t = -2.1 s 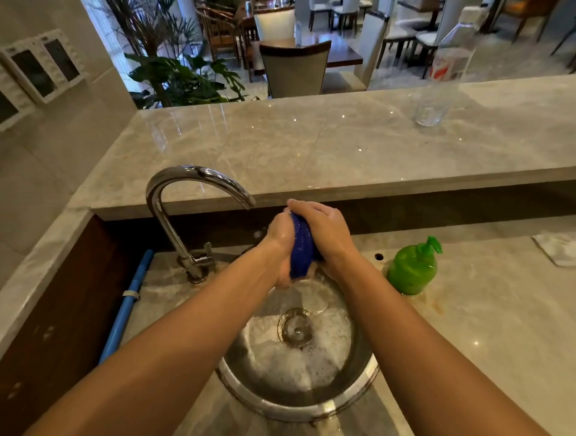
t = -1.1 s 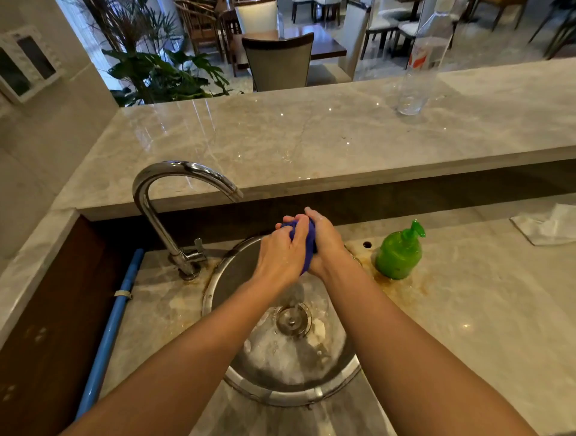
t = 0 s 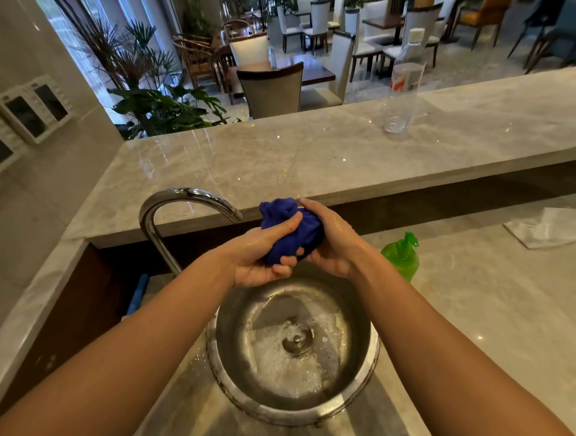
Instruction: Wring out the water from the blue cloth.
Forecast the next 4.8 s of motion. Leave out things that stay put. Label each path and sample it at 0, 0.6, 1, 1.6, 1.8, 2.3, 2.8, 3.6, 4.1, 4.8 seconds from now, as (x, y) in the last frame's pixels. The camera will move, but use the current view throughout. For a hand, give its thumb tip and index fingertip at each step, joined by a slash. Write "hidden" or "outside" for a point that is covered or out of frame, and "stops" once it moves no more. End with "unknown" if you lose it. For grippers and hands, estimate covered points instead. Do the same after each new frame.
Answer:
blue cloth: (291, 231) (285, 237) (301, 215) (304, 227) (303, 248) (293, 262) (301, 259) (289, 227) (296, 231) (277, 224)
left hand: (306, 220)/(309, 236) (268, 211)/(269, 220) (291, 215)/(303, 220) (309, 210)/(309, 244) (272, 220)/(290, 231) (282, 195)/(297, 226) (266, 177)/(282, 198) (274, 207)/(280, 199) (278, 225)/(292, 206) (273, 197)/(297, 207)
right hand: (297, 202)/(283, 214) (295, 212)/(290, 235) (296, 194)/(296, 224) (289, 226)/(283, 231) (309, 225)/(292, 235) (302, 278)/(298, 264) (289, 203)/(279, 204) (320, 237)/(319, 240) (300, 213)/(291, 215) (281, 208)/(275, 190)

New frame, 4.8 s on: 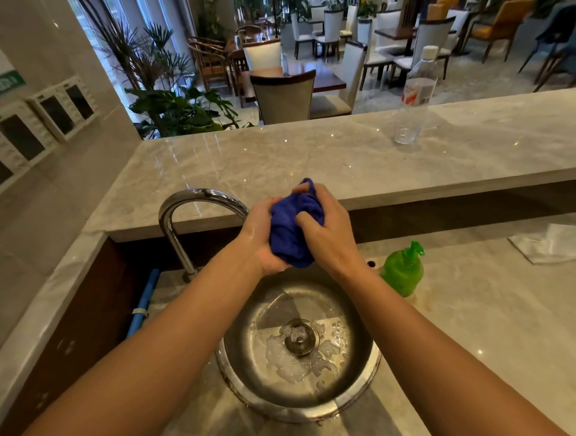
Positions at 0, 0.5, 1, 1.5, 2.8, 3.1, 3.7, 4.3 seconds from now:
blue cloth: (292, 227) (316, 227) (313, 271) (289, 263) (263, 256) (265, 256) (285, 260) (278, 265)
left hand: (288, 202)/(311, 212) (278, 195)/(291, 209) (313, 226)/(305, 248) (290, 252)/(297, 255) (222, 268)/(221, 272) (231, 241)/(236, 260) (273, 239)/(286, 246) (264, 241)/(275, 249)
right hand: (296, 212)/(291, 194) (327, 188)/(320, 203) (315, 238)/(305, 241) (291, 235)/(287, 254) (265, 242)/(258, 247) (272, 234)/(257, 244) (289, 232)/(284, 234) (275, 239)/(270, 245)

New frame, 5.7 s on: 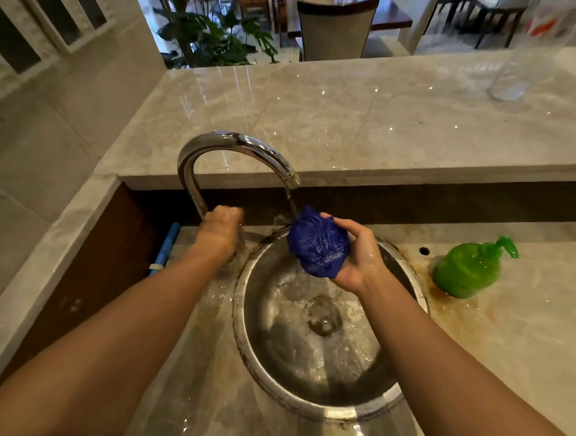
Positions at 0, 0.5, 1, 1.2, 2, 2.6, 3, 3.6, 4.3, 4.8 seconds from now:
blue cloth: (318, 243) (317, 234) (346, 216) (358, 232) (333, 229) (313, 251) (350, 254) (365, 247) (369, 269) (368, 268)
left hand: (237, 228)/(238, 225) (301, 201)/(327, 229) (328, 204)/(352, 247) (344, 221)/(355, 264) (348, 239)/(343, 232) (331, 238)/(336, 247) (332, 198)/(363, 265) (366, 219)/(357, 269) (382, 283)/(412, 285) unknown
right hand: (326, 222)/(316, 217) (315, 201)/(309, 206) (328, 186)/(335, 191) (351, 204)/(353, 210) (351, 203)/(335, 205) (355, 236)/(345, 241) (326, 214)/(320, 220) (361, 228)/(355, 223) (341, 187)/(337, 196) (323, 241)/(306, 240)

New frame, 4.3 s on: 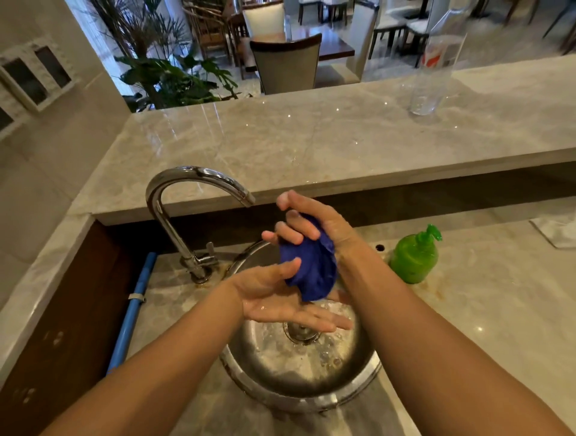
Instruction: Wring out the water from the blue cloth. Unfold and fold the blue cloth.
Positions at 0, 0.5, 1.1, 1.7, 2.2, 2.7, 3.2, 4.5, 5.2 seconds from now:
blue cloth: (310, 261) (287, 252) (309, 256) (313, 273) (285, 275) (306, 280) (313, 268) (460, 274) outside
right hand: (280, 199)/(277, 206) (251, 237)/(243, 239) (287, 189)/(299, 220) (330, 242)/(320, 240) (308, 294)/(286, 252) (298, 291)/(299, 277) (320, 291)/(315, 289) (468, 244)/(477, 246) outside

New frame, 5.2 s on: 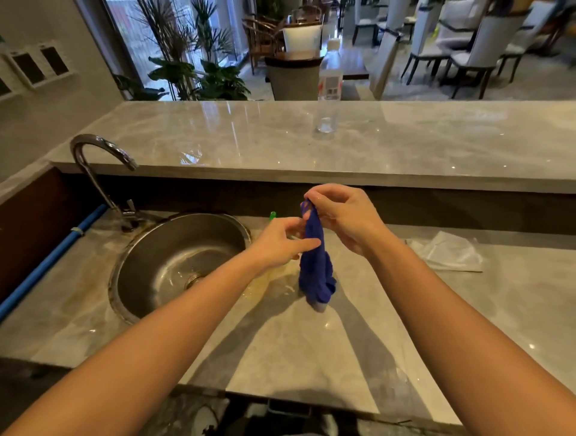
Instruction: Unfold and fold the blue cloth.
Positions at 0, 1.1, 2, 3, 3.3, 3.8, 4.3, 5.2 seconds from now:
blue cloth: (315, 256) (320, 249) (310, 255) (302, 276) (307, 337) (305, 317) (301, 317) (311, 324)
left hand: (318, 239)/(320, 227) (307, 241)/(301, 237) (294, 263)/(296, 252) (236, 289)/(239, 287) (229, 398)/(237, 398) (241, 306)/(234, 287) (247, 331)/(250, 329) (226, 290)/(232, 283)
right hand: (312, 196)/(305, 196) (355, 224)/(345, 235) (374, 211)/(369, 229) (371, 278)/(371, 283) (375, 390)/(379, 397) (359, 296)/(361, 282) (337, 352)/(342, 336) (364, 303)/(381, 297)

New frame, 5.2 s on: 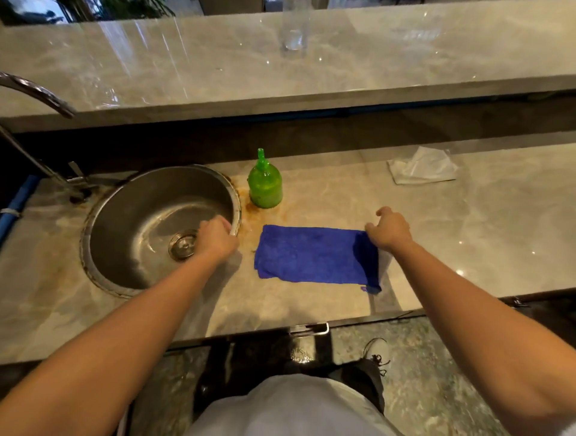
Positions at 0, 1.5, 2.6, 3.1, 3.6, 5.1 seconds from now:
blue cloth: (317, 255) (307, 248) (350, 266) (329, 252) (311, 256) (276, 261)
left hand: (227, 241)/(232, 232) (354, 249)/(336, 247) (379, 310)/(378, 302) (302, 256)/(291, 244) (319, 260)/(291, 252) (278, 281)/(270, 240)
right hand: (366, 225)/(379, 217) (354, 222)/(349, 221) (400, 268)/(402, 270) (339, 223)/(330, 220) (320, 257)/(301, 239) (279, 273)/(289, 242)

